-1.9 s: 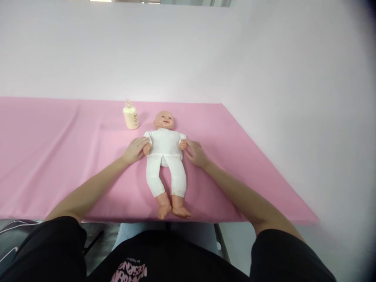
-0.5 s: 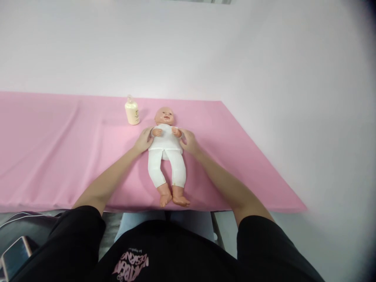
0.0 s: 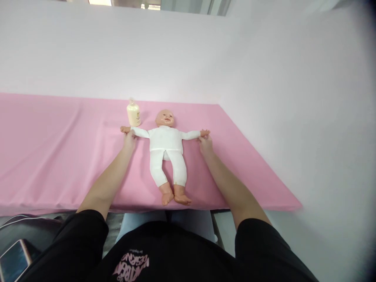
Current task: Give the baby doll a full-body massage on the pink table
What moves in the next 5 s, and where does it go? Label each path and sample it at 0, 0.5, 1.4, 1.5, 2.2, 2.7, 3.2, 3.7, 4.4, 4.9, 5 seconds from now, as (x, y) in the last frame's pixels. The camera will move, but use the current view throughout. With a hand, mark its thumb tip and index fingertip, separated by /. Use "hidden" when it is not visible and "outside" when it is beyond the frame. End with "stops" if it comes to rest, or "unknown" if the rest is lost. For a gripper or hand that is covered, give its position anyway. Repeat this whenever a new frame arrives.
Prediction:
left hand: (133, 130)/(130, 127) (133, 129)/(130, 127) (133, 129)/(131, 127) (134, 129)/(132, 127) (159, 142)/(161, 135) (146, 131)/(142, 126) (134, 128)/(134, 128) (150, 133)/(145, 125) (148, 132)/(145, 127) (132, 128)/(133, 129) (133, 128)/(133, 128)
right hand: (198, 134)/(202, 128) (197, 142)/(194, 143) (188, 192)/(183, 189) (190, 191)/(184, 190) (183, 147)/(177, 151) (191, 164)/(178, 168) (192, 190)/(179, 189) (204, 159)/(190, 165) (193, 146)/(179, 150) (193, 191)/(182, 191) (194, 191)/(183, 191)

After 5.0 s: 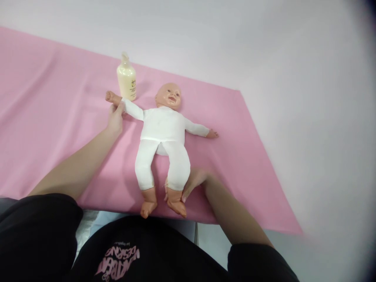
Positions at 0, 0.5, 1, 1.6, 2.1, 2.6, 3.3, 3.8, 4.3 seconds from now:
left hand: (122, 102)/(122, 102) (140, 112)/(133, 101) (154, 131)/(157, 126) (134, 108)/(127, 99) (127, 102)/(122, 103) (152, 128)/(157, 122) (147, 117)/(142, 107) (124, 101)/(121, 103) (149, 122)/(146, 109)
right hand: (187, 205)/(172, 199) (217, 181)/(192, 179) (192, 147)/(181, 151) (199, 174)/(179, 176) (189, 203)/(178, 200) (203, 163)/(184, 168) (196, 168)/(176, 173) (183, 198)/(176, 200) unknown

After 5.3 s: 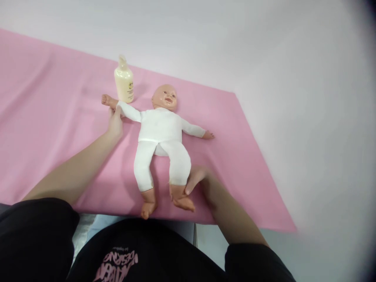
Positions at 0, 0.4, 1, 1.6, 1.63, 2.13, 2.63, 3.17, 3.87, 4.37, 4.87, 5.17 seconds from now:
left hand: (120, 103)/(118, 103) (119, 103)/(118, 104) (150, 131)/(155, 123) (143, 119)/(139, 108) (140, 116)/(135, 105) (118, 105)/(116, 106) (149, 129)/(150, 119) (148, 124)/(145, 113) (116, 105)/(115, 105) (150, 131)/(152, 123) (148, 127)/(147, 117) (118, 105)/(117, 105)

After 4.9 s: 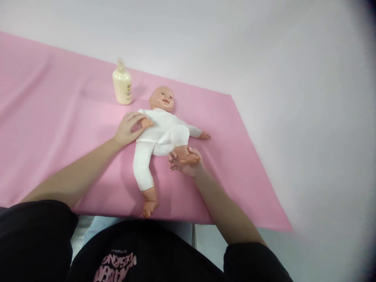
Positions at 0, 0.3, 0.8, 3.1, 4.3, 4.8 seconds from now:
left hand: (147, 128)/(146, 118) (117, 106)/(115, 106) (120, 105)/(115, 101) (145, 127)/(144, 116) (115, 107)/(115, 105) (115, 104)/(115, 106)
right hand: (188, 148)/(176, 157) (183, 195)/(169, 192) (193, 198)/(172, 195) (194, 151)/(180, 161) unknown

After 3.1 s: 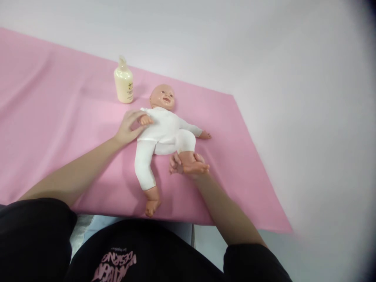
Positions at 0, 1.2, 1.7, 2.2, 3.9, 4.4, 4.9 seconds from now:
left hand: (146, 126)/(146, 115) (116, 105)/(116, 104) (116, 102)/(115, 104) (143, 121)/(140, 108) (146, 124)/(147, 117) (148, 128)/(153, 122) (117, 105)/(115, 105)

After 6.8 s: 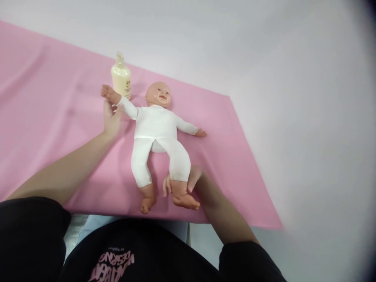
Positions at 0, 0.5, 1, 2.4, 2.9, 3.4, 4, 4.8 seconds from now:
left hand: (123, 103)/(116, 100) (148, 129)/(152, 127) (115, 101)/(112, 103) (143, 123)/(143, 113) (113, 101)/(114, 103) (137, 116)/(134, 105) (146, 129)/(153, 124) (117, 101)/(114, 104)
right hand: (191, 194)/(171, 193) (182, 141)/(172, 147) (173, 192)/(162, 189) (185, 154)/(169, 158) (173, 191)/(162, 188) unknown

